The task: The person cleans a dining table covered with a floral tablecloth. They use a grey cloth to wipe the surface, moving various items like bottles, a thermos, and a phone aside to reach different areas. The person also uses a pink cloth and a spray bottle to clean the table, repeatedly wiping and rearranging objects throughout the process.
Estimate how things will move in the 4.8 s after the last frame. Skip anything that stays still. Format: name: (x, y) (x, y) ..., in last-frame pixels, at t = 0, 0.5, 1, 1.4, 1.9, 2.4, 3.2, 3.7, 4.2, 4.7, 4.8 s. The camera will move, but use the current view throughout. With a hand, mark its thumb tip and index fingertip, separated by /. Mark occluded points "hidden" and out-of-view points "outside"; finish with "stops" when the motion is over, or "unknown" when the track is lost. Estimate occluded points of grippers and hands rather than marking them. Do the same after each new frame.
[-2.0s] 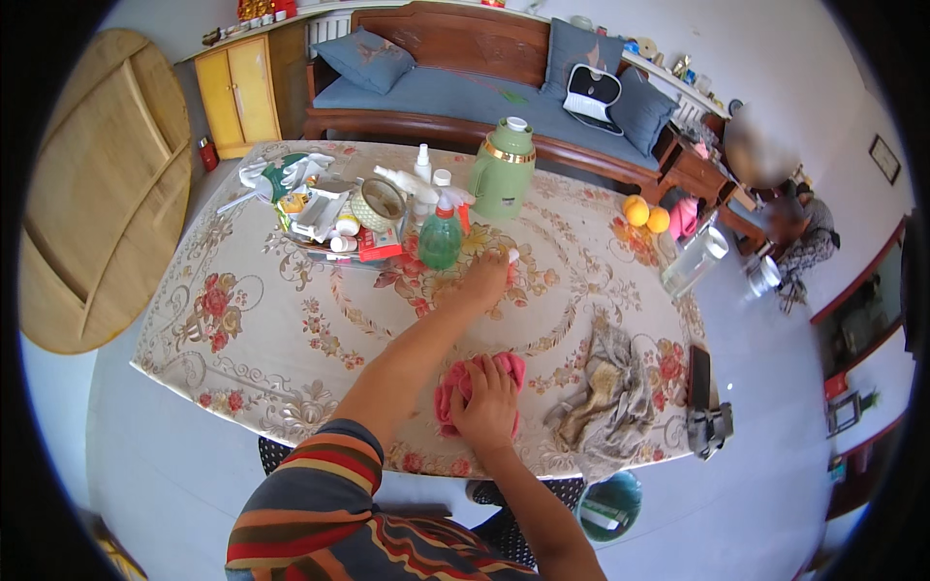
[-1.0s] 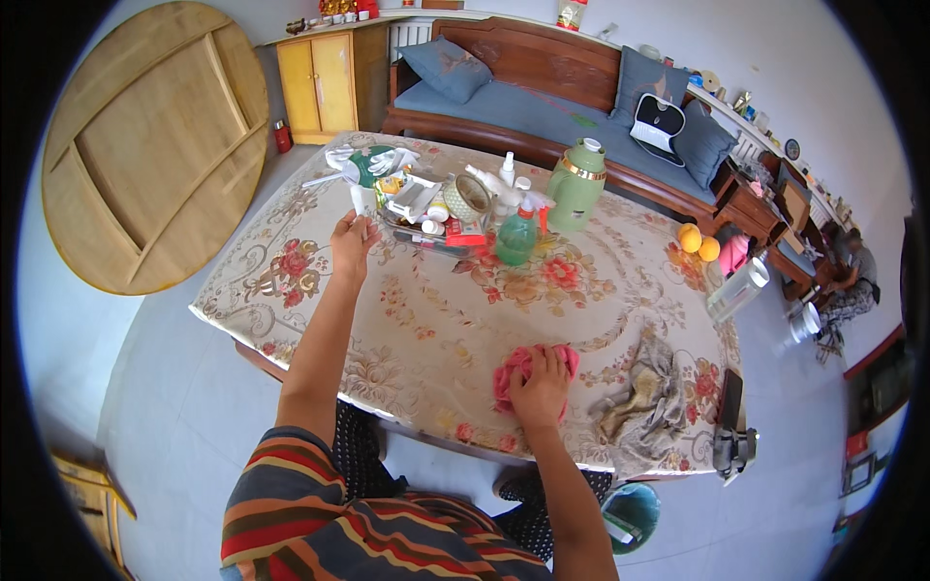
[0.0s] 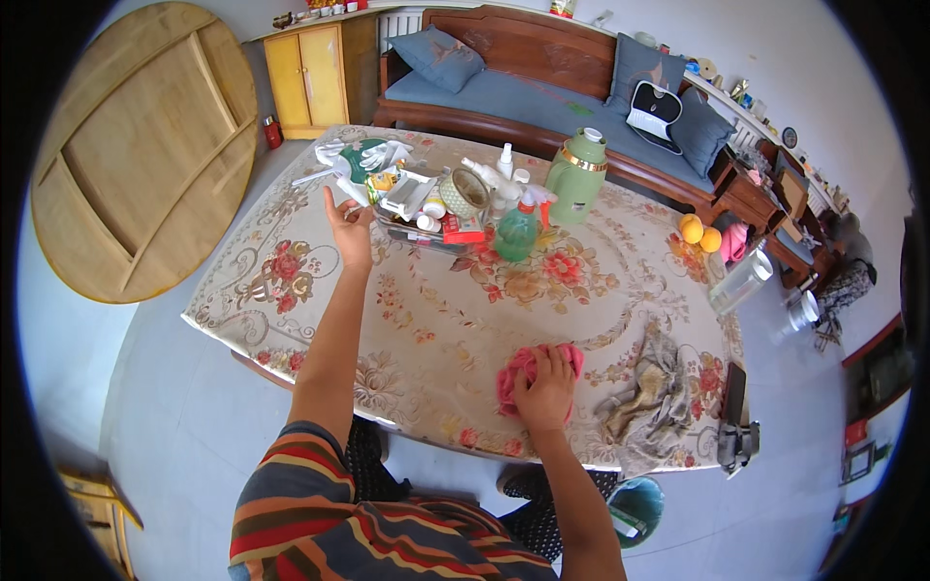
small white tube: (353, 192) (365, 219) hidden hidden hidden hidden hidden hidden hidden hidden hidden
green spray bottle: (516, 231) (516, 231) (516, 231) (516, 231) (516, 231) (513, 244) (382, 352) (373, 355) stops
pink cloth: (536, 376) (536, 376) (536, 376) (536, 376) (536, 376) (536, 376) (536, 375) (570, 343) (517, 284) (492, 258) (488, 272)
left hand: (370, 211)/(329, 190) (358, 236)/(358, 222) (372, 212)/(369, 208) (380, 209)/(374, 201) (480, 235)/(473, 208) (518, 223)/(502, 206) (372, 334)/(368, 312) (384, 368)/(356, 324) (394, 380)/(358, 330) stops
right hand: (525, 371)/(538, 350) (526, 371)/(537, 350) (525, 370)/(536, 350) (526, 371)/(536, 350) (521, 371)/(535, 348) (518, 370)/(533, 350) (537, 366)/(542, 349) (600, 321)/(591, 310) (557, 247)/(534, 238) (523, 228)/(513, 221) (503, 252)/(508, 240)

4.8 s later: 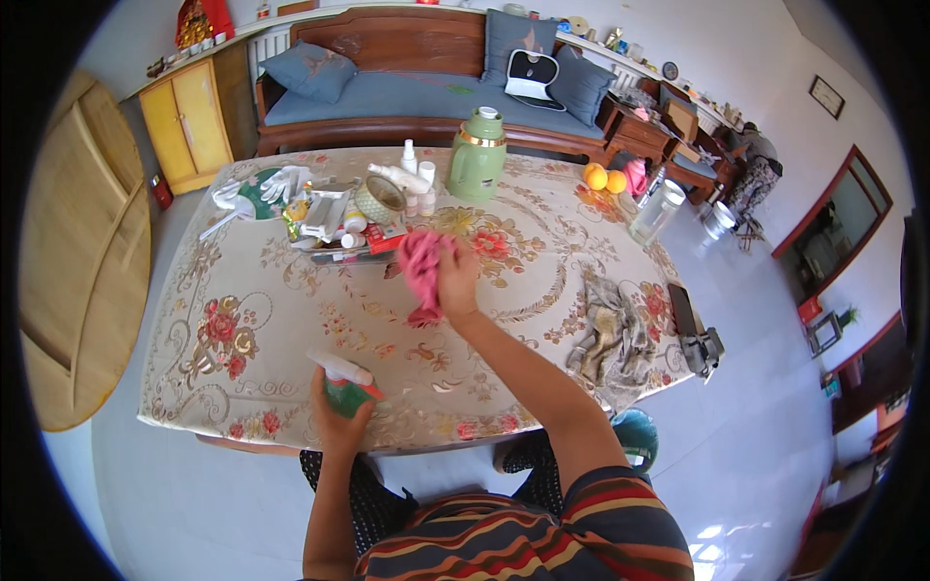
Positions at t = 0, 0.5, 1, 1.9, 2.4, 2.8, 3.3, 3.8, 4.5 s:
green spray bottle: (347, 389) (341, 386) (330, 390) (332, 398) (325, 400) (323, 387) (343, 383) (339, 380) (334, 385)
pink cloth: (424, 270) (405, 315) stops
stained grey cloth: (613, 336) (615, 333) (566, 331) (539, 191) (610, 253) (645, 320) (669, 390) (671, 444) (641, 344)
left hand: (365, 404)/(319, 366) (352, 399)/(307, 367) (336, 397)/(287, 377) (334, 402)/(278, 375) (324, 406)/(275, 379) (319, 391)/(278, 368) (340, 379)/(298, 353) (339, 382)/(298, 355) (335, 393)/(290, 368)
right hand: (435, 246)/(435, 234) (594, 327)/(605, 305) (542, 331)/(545, 315) (514, 187)/(522, 180) (590, 240)/(599, 237) (622, 309)/(633, 305) (664, 397)/(661, 395) (697, 427)/(695, 430) (600, 357)/(613, 331)

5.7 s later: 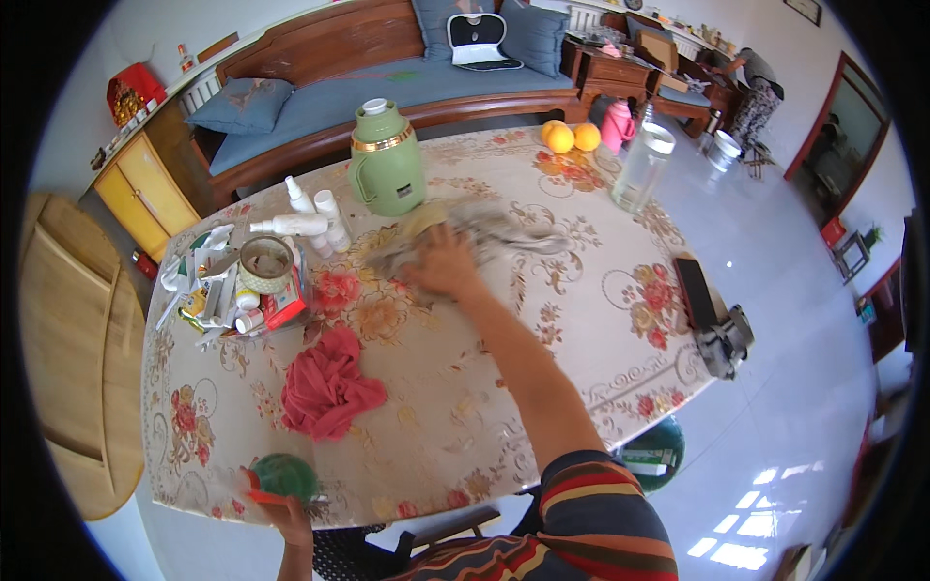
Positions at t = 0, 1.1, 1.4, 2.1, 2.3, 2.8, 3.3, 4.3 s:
green spray bottle: (280, 481) (281, 464) (278, 458) (281, 463) (280, 460) (272, 456) (272, 454) (281, 457)
stained grey cloth: (453, 241) (481, 362) (449, 401) (588, 341) (469, 390) (554, 408) (671, 456) (777, 406)
left hand: (291, 493)/(243, 470) (295, 471)/(249, 452) (286, 464)/(244, 445) (292, 468)/(245, 451) (289, 466)/(244, 449) (282, 460)/(239, 442) (278, 458)/(238, 441) (290, 462)/(249, 444)
right hand: (406, 270)/(417, 237) (417, 395)/(437, 353) (418, 454)/(422, 414) (544, 357)/(571, 324) (419, 440)/(430, 396) (541, 427)/(553, 399) (716, 429)/(711, 436) (899, 300)/(881, 298)

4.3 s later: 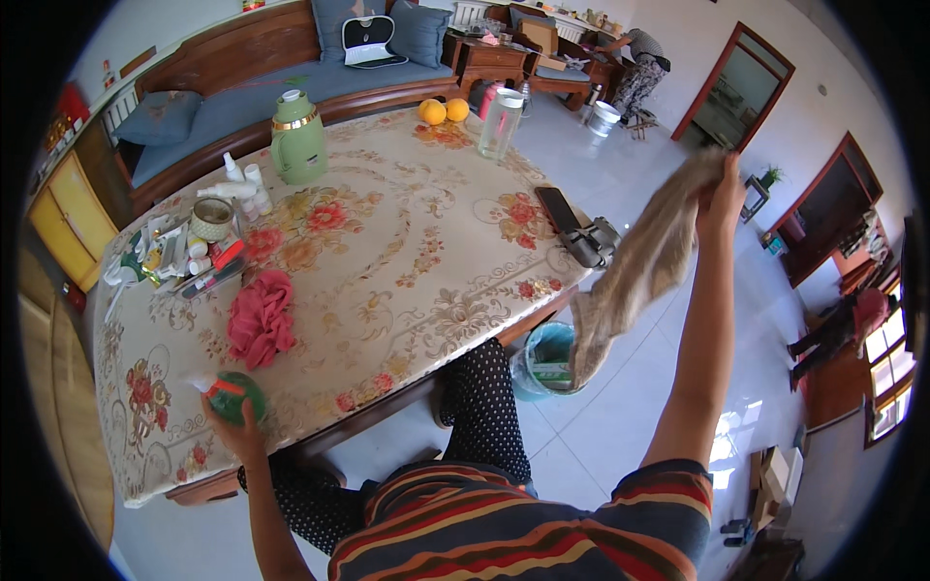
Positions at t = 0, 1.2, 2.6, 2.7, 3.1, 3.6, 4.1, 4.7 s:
green spray bottle: (234, 397) (237, 410) (232, 395) (235, 392) (408, 244) (487, 189) (472, 189) (472, 189)
pink cloth: (262, 318) (262, 318) (262, 318) (262, 318) (262, 318) (262, 318) (262, 318) (267, 268)
stained grey cloth: (644, 261) (514, 219) (482, 286) (469, 288) (405, 329) (375, 304) (394, 324) (389, 312)
left hand: (243, 400)/(205, 390) (242, 421)/(202, 414) (245, 396)/(200, 386) (247, 393)/(202, 382) (416, 262)/(374, 226) (497, 208)/(468, 179) (426, 227)/(413, 199) (251, 268)/(246, 251)
right hand: (733, 155)/(715, 160) (482, 230)/(497, 199) (451, 303)/(447, 280) (442, 315)/(436, 291) (375, 374)/(357, 342) (372, 387)/(360, 352) (380, 382)/(362, 347) (377, 369)/(361, 341)

